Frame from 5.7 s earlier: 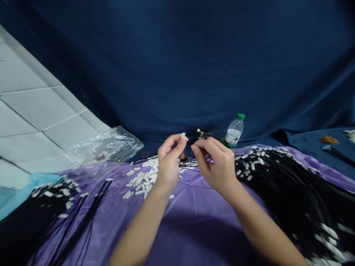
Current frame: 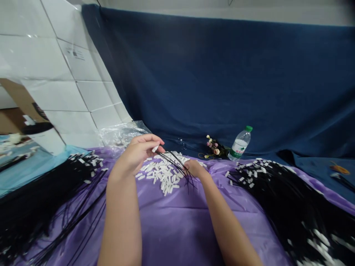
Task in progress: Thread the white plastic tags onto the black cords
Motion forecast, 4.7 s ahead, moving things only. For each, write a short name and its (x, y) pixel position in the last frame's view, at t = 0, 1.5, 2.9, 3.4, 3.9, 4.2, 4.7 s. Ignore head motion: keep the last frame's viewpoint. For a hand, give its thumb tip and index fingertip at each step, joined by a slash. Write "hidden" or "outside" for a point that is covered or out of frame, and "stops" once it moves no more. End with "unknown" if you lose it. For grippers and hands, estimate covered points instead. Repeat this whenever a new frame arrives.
black cord bundle with white end: (173, 161) (182, 183) (172, 181) (174, 189) (174, 185) (177, 184) (182, 181)
small white plastic tag: hidden (181, 136) (181, 141) (184, 143) (182, 142) (182, 139) (185, 137)
left hand: (162, 143)/(163, 144) (182, 133)/(181, 144) (184, 139)/(182, 151) (184, 140)/(183, 155) (182, 140)/(181, 153) (183, 138)/(181, 149) (186, 134)/(186, 146)
right hand: (181, 167)/(182, 165) (179, 157)/(179, 163) unknown

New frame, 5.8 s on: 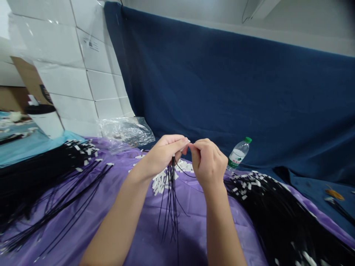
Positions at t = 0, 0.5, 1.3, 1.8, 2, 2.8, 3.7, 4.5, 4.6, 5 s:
black cord bundle with white end: (171, 185) (174, 178) (175, 175) (174, 174) (174, 175) (175, 178) (173, 179) stops
small white plastic tag: (187, 140) (177, 134) (174, 130) (176, 131) (176, 131) (181, 134) (180, 133) (184, 135) stops
left hand: (190, 139)/(181, 155) (179, 131)/(178, 143) (176, 129)/(175, 139) (177, 130)/(176, 140) (177, 130)/(176, 141) (183, 132)/(182, 143) (182, 131)/(182, 144) (186, 133)/(183, 147) stops
right hand: (192, 145)/(193, 151) (194, 145)/(193, 145) (181, 157)/(176, 161) (191, 149)/(188, 149) (229, 137)/(227, 135) (201, 141)/(200, 145) (197, 141)/(197, 146) stops

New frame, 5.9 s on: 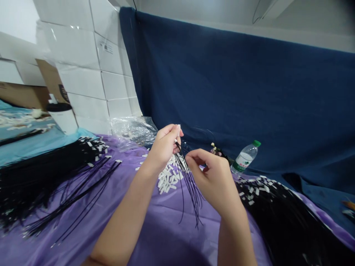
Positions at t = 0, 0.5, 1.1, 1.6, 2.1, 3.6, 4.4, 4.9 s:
black cord bundle with white end: (185, 170) (185, 171) (183, 173) (184, 178) (187, 179) (183, 178) (188, 172) (187, 173)
small white plastic tag: (179, 127) (180, 129) (180, 129) (189, 135) (194, 137) (196, 139) (185, 132) (184, 131)
left hand: (182, 126)/(182, 135) (183, 127)/(183, 136) (183, 128)/(182, 138) (191, 134)/(190, 144) (196, 135)/(194, 146) (198, 136)/(195, 149) (187, 130)/(187, 139) (187, 129)/(187, 139)
right hand: (191, 159)/(186, 162) (187, 156)/(182, 157) (228, 137)/(224, 135) (274, 144)/(269, 137) (215, 146)/(211, 147) (215, 146)/(209, 149) (198, 157)/(194, 161) (195, 152)/(194, 156)

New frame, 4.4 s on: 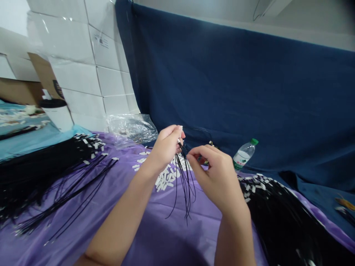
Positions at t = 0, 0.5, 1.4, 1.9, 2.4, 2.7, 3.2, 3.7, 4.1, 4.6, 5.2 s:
black cord bundle with white end: (183, 170) (182, 170) (179, 172) (181, 172) (179, 173) (177, 174) (177, 175) (178, 167) (173, 164) (174, 167) (177, 168)
small white plastic tag: (181, 129) (180, 129) (185, 133) (186, 131) (187, 132) (189, 134) (191, 135) (174, 124) (173, 125) (178, 128) (182, 131)
left hand: (183, 127)/(183, 137) (183, 126)/(183, 136) (187, 130)/(186, 142) (188, 129)/(187, 141) (189, 129)/(186, 143) (191, 131)/(188, 146) (193, 133)/(188, 146) (176, 122)/(177, 133) (175, 123)/(175, 133) (180, 127)/(179, 137) (185, 129)/(183, 140)
right hand: (193, 154)/(189, 159) (191, 150)/(189, 153) (209, 144)/(207, 142) (204, 145)/(204, 151) (206, 146)/(205, 149) (208, 144)/(206, 148) (200, 141)/(196, 143) (186, 162)/(183, 167) (195, 148)/(190, 147) (281, 137)/(271, 134) (205, 146)/(201, 149)

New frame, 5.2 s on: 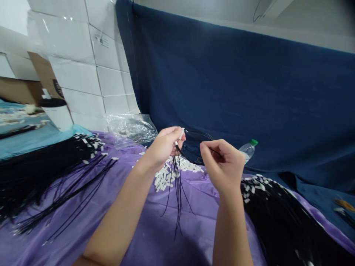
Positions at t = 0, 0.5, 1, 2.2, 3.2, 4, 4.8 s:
small white plastic tag: (183, 131) (183, 131) (184, 130) (174, 125) (184, 128) (189, 132) (194, 135)
left hand: (185, 130)/(183, 140) (186, 130)/(183, 141) (185, 128)/(184, 140) (176, 123)/(176, 133) (186, 126)/(185, 138) (191, 130)/(190, 142) (195, 132)/(192, 146)
right hand: (204, 146)/(201, 149) (203, 148)/(200, 151) (202, 149)/(198, 153) (192, 157)/(179, 155) (210, 142)/(208, 148) (207, 145)/(204, 148) (202, 141)/(199, 140)

